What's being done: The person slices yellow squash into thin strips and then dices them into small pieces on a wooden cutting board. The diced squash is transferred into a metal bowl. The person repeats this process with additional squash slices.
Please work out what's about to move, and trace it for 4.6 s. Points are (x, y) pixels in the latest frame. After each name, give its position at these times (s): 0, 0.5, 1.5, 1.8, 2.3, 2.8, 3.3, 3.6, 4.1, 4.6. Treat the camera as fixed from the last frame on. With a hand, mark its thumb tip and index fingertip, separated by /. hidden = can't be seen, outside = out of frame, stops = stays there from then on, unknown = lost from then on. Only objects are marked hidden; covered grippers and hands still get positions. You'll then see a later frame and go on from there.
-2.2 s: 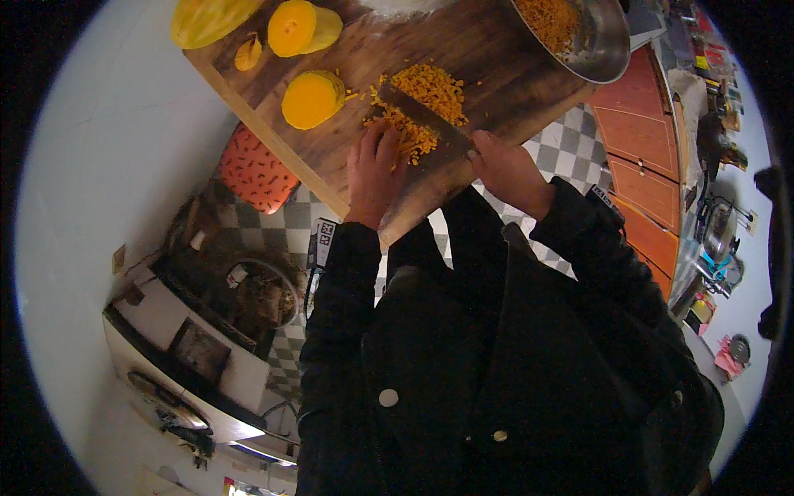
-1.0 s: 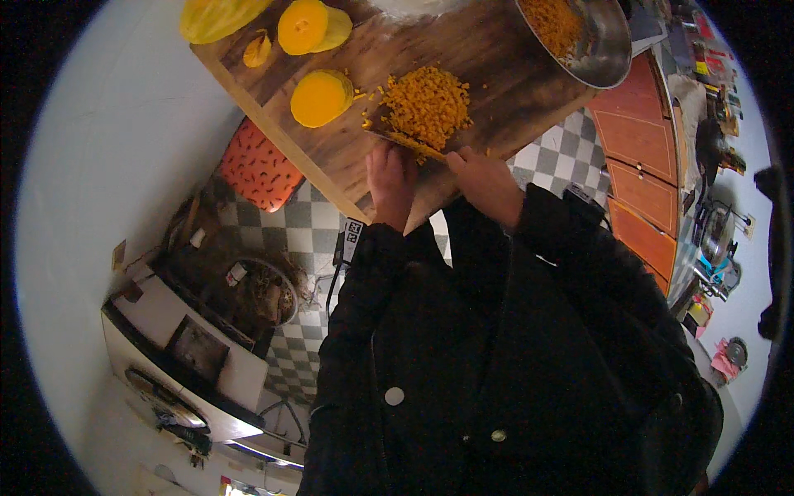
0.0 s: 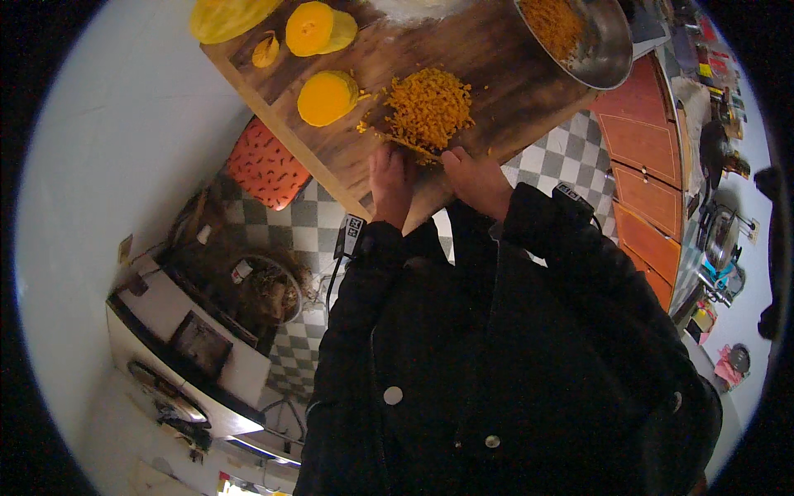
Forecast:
steel cleaver: (406, 145) (411, 149) (422, 128) (423, 127) (425, 135) (420, 141) (412, 140) (418, 145) (415, 146) (411, 147)
bunch of yellow squash strips: (402, 151) (401, 152) (400, 139) (402, 142) (400, 135) (398, 139) (398, 142) (399, 141) (395, 144) (393, 146)
left hand: (411, 160)/(407, 150) (409, 167)/(405, 152) (403, 161)/(394, 152) (407, 160)/(389, 141) (401, 152)/(403, 141) (403, 155)/(407, 142) (402, 156)/(406, 146) (404, 158)/(409, 145) (402, 160)/(405, 148) (397, 163)/(400, 151)
right hand: (454, 172)/(454, 164) (453, 176)/(452, 169) (464, 162)/(468, 151) (467, 161)/(469, 149) (476, 158)/(472, 149) (468, 167)/(464, 155) (466, 169)/(461, 159) (466, 175)/(460, 159) (461, 176)/(458, 161) (459, 174)/(458, 164)

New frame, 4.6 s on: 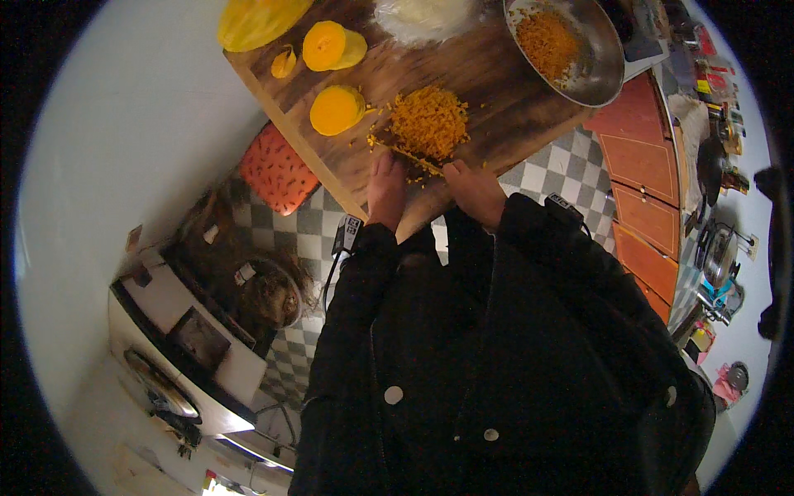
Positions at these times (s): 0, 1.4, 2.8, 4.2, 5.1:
steel cleaver: (412, 159) (410, 172) (411, 180) (399, 189) (399, 194)
bunch of yellow squash strips: (396, 157) (394, 171) (391, 177) (384, 188) hidden
left hand: (399, 173)/(402, 162) (398, 183)/(401, 171) (395, 189)/(397, 179) (389, 198)/(391, 190) (384, 202)/(382, 197)
right hand: (454, 185)/(454, 176) (456, 196)/(453, 187) (450, 203)/(447, 194) (442, 209)/(440, 201) (436, 215)/(435, 205)

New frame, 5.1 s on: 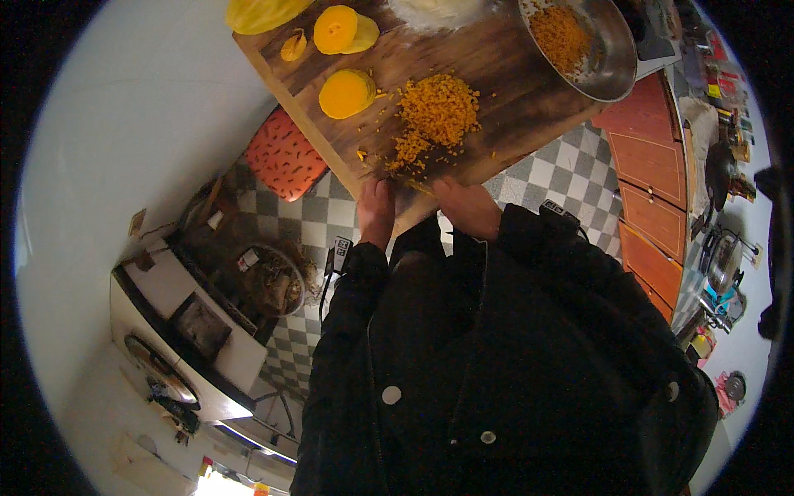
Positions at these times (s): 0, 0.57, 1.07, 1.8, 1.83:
steel cleaver: (407, 181) (382, 183) (458, 96) (471, 110) (471, 112)
pile of diced yellow squash: (438, 113) (438, 113) (424, 119) (417, 107) (414, 105)
left hand: (391, 188)/(390, 184) (355, 192)/(349, 184) (369, 129)/(364, 124) (476, 134)/(476, 99) (470, 127)/(470, 94)
right hand: (444, 203)/(443, 193) (421, 201)/(422, 194) (478, 137)/(483, 124) (492, 143)/(483, 127) (492, 147)/(482, 130)

